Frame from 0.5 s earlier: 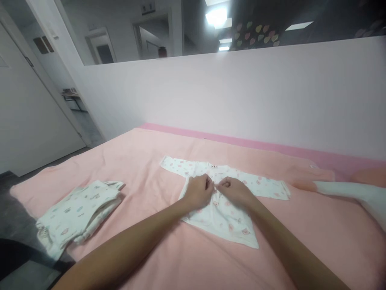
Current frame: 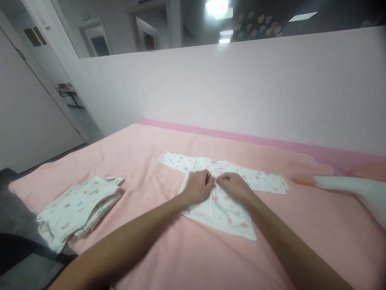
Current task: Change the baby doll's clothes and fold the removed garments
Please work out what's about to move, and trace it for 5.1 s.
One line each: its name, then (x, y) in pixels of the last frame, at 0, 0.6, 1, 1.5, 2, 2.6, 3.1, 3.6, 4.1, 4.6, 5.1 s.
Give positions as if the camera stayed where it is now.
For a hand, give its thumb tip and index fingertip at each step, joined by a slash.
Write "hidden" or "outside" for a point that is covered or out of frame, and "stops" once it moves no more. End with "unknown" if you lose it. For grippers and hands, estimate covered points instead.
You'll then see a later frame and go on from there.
left hand: (213, 178)/(210, 184) (213, 171)/(211, 174) (212, 170)/(212, 173) (211, 170)/(212, 172) (211, 171)/(212, 173) (212, 172)/(212, 173) (212, 170)/(211, 172) (211, 171)/(212, 173) (213, 168)/(212, 171) (213, 168)/(212, 171) (213, 164)/(212, 169)
right hand: (218, 181)/(217, 184) (219, 171)/(220, 172) (216, 170)/(218, 172) (216, 170)/(218, 173) (217, 170)/(219, 172) (217, 170)/(218, 173) (219, 171)/(218, 172) (218, 172)/(216, 175) (217, 168)/(218, 168) (215, 168)/(215, 169) (218, 166)/(219, 168)

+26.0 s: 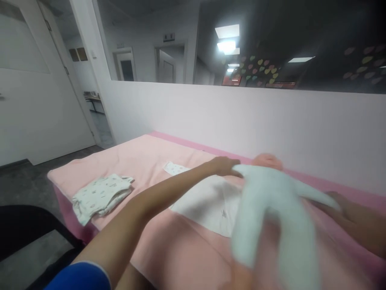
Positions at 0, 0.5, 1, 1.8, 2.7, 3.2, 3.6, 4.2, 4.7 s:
white baby shirt with pink print: (208, 203) (208, 203) (208, 203) (199, 204) (197, 202) (198, 201) (198, 198) (216, 206) (219, 209)
baby doll with white cloth body: (271, 190) (221, 190) (224, 191) (222, 191) (222, 191) (221, 190) (225, 191) (202, 181) (204, 185)
left hand: (246, 180)/(240, 167) (201, 181)/(199, 172) (190, 151)/(193, 165) (187, 175)/(187, 175) (183, 169)/(183, 169) (189, 172)/(189, 173) (190, 170)/(190, 171) (189, 166)/(189, 168) (185, 169)/(187, 169)

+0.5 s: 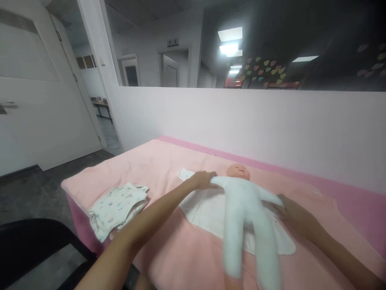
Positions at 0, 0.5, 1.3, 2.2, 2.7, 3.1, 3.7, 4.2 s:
white baby shirt with pink print: (214, 209) (214, 209) (216, 212) (216, 210) (217, 210) (217, 207) (241, 216) (243, 219)
baby doll with white cloth body: (244, 198) (251, 201) (247, 200) (245, 199) (246, 199) (247, 199) (222, 189) (223, 193)
left hand: (222, 189)/(217, 179) (210, 157)/(212, 172) (204, 182)/(204, 182) (200, 176)/(200, 176) (207, 179)/(208, 180) (208, 177)/(209, 178) (209, 173)/(208, 175) (203, 175)/(204, 175)

